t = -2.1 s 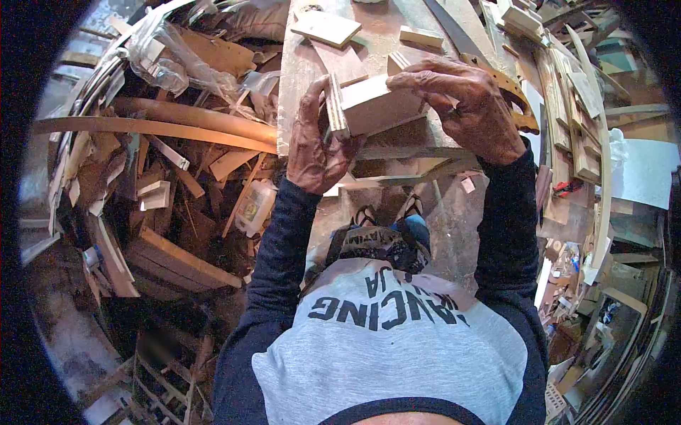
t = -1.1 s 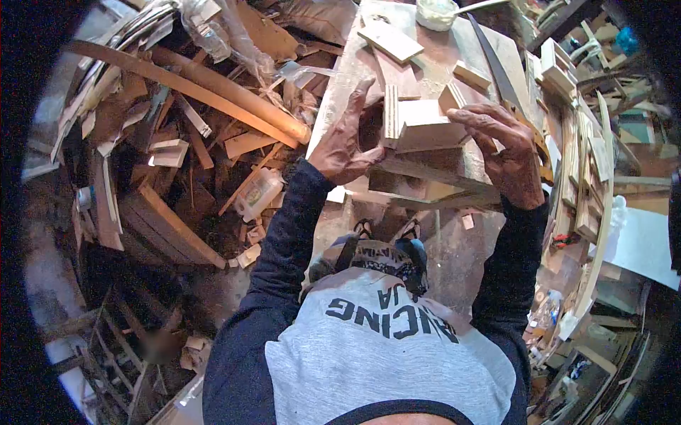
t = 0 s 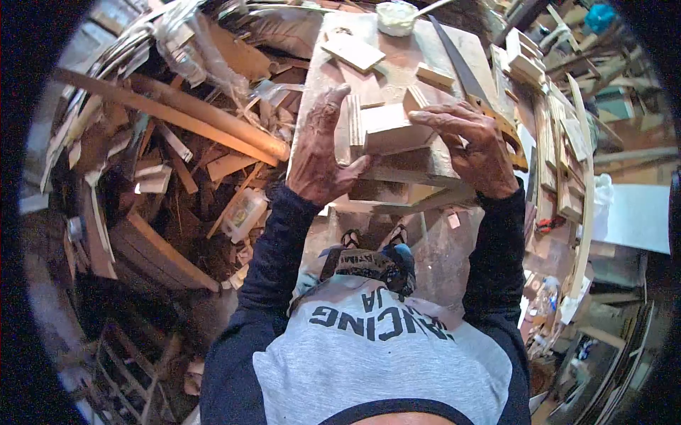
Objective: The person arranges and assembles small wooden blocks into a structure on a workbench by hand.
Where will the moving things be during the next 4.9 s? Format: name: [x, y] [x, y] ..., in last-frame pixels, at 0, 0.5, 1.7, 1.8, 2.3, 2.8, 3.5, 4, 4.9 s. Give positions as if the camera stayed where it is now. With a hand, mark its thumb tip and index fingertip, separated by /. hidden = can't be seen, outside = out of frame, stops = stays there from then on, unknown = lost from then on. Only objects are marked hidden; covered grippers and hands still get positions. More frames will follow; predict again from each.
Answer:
left hand: [367, 148]/[348, 90] [385, 132]/[390, 113] [379, 129]/[384, 115] [379, 129]/[383, 114] [382, 127]/[386, 114] [388, 130]/[391, 113] [384, 131]/[390, 116] [384, 129]/[388, 115] [378, 133]/[385, 115]
right hand: [444, 138]/[419, 116] [467, 136]/[468, 106] [427, 167]/[448, 138] [427, 165]/[446, 138] [430, 164]/[447, 139] [434, 166]/[449, 136] [440, 165]/[446, 133] [437, 159]/[449, 122] [442, 146]/[447, 123]

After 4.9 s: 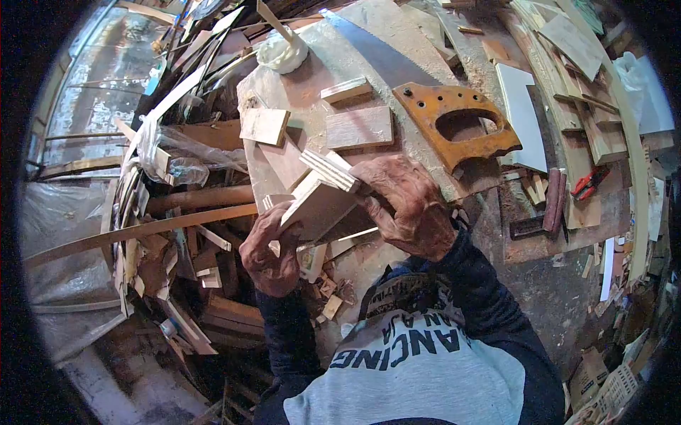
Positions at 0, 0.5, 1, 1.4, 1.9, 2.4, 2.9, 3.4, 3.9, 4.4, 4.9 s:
thin rectangular plywood panel: [322, 208] [321, 208] [319, 209] [308, 225] [292, 239] [296, 236] [297, 235] [302, 252] [345, 274] [362, 297] [352, 279]
left hand: [296, 230]/[289, 212] [296, 228]/[289, 210] [296, 226]/[288, 208] [295, 232]/[283, 210] [297, 252]/[252, 207] [299, 240]/[245, 203] [302, 243]/[253, 203] [299, 249]/[242, 213] [316, 303]/[285, 270] [342, 318]/[299, 268] [331, 308]/[309, 265]
right hand: [370, 199]/[358, 173] [367, 197]/[350, 174] [368, 195]/[347, 169] [320, 221]/[297, 204] [308, 215]/[286, 211] [309, 214]/[288, 211] [311, 215]/[290, 210] [323, 239]/[309, 232] [387, 265]/[387, 246] [387, 285]/[382, 271] [383, 290]/[389, 269]

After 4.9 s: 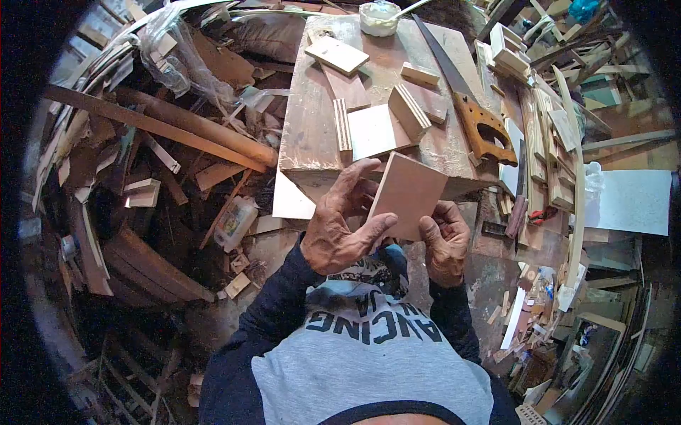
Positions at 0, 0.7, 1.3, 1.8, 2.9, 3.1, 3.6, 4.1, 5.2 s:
thin rectangular plywood panel: [405, 197] [391, 208] [390, 132] [394, 134] [392, 135] [391, 136] [390, 135] [377, 138] [365, 141]
left hand: [389, 214]/[379, 167] [376, 205]/[377, 182] [358, 134]/[375, 109] [359, 136]/[380, 107] [363, 135]/[375, 113] [363, 135]/[373, 112] [365, 142]/[376, 110] [332, 173]/[325, 107] [338, 161]/[320, 99]
right hand: [420, 219]/[425, 205] [418, 197]/[415, 181] [459, 172]/[455, 163] [453, 176]/[447, 167] [455, 169]/[452, 158] [445, 162]/[454, 141] [433, 154]/[450, 126] [411, 144]/[394, 109] [394, 132]/[382, 112]

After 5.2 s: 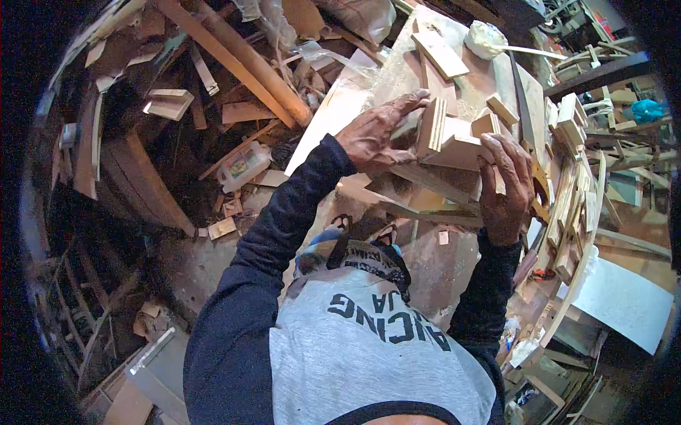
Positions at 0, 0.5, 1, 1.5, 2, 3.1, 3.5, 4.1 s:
thin rectangular plywood panel: [458, 153] [462, 154] [466, 157] [465, 155] [459, 154] [471, 161] [481, 161] [478, 161]
left hand: [415, 156]/[427, 91] [415, 154]/[418, 81] [413, 157]/[419, 80] [412, 159]/[418, 86] [416, 161]/[416, 79] [443, 165]/[462, 96] [456, 155]/[473, 143] [466, 148]/[471, 136]
right hand: [486, 158]/[488, 137] [490, 159]/[489, 140] [493, 162]/[491, 142] [484, 161]/[489, 140] [482, 162]/[487, 140] [483, 171]/[493, 149] [500, 183]/[530, 161] [443, 179]/[522, 183]

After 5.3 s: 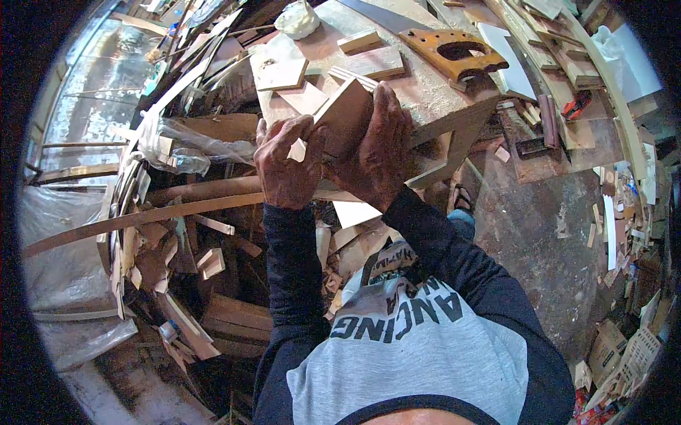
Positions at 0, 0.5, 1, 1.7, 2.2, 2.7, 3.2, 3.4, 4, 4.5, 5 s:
left hand: [320, 131]/[311, 121] [327, 136]/[308, 112] [341, 166]/[257, 115] [334, 159]/[270, 112] [332, 158]/[276, 116] [338, 156]/[276, 117] [340, 159]/[275, 112] [345, 156]/[272, 120] [340, 154]/[272, 122] [345, 152]/[270, 118] [344, 150]/[270, 120]
right hand: [318, 158]/[385, 88] [320, 152]/[386, 87] [321, 157]/[387, 86] [320, 161]/[382, 89] [335, 168]/[384, 87] [353, 160]/[390, 85] [386, 133]/[392, 79] [395, 118]/[389, 86] [396, 103]/[386, 86] [410, 110]/[404, 76] [404, 117]/[410, 69]

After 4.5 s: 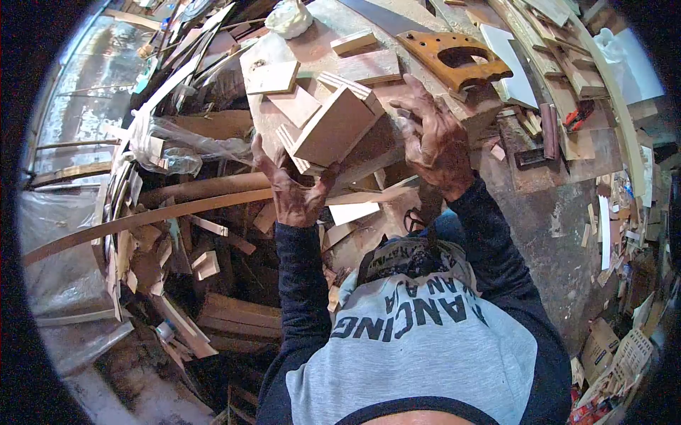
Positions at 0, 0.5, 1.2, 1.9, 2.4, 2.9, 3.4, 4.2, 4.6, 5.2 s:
small narrow wooden block: [353, 42] [353, 42] [353, 42] [353, 42] [353, 42] [353, 42] [353, 42] [353, 42] [349, 45] [286, 100]
left hand: [337, 164]/[259, 131] [336, 162]/[259, 133] [338, 163]/[260, 132] [337, 165]/[259, 136] [334, 170]/[256, 140] [331, 171]/[252, 142] [332, 179]/[250, 150] [326, 180]/[266, 156] [326, 173]/[278, 152] [323, 179]/[277, 148]
right hand: [407, 121]/[401, 85] [400, 130]/[409, 79] [402, 151]/[401, 95] [394, 162]/[379, 108] [442, 149]/[423, 144] [446, 147]/[433, 141] [462, 162]/[450, 150] [373, 29]/[380, 26] [359, 37]/[358, 33] [298, 91]/[287, 90]

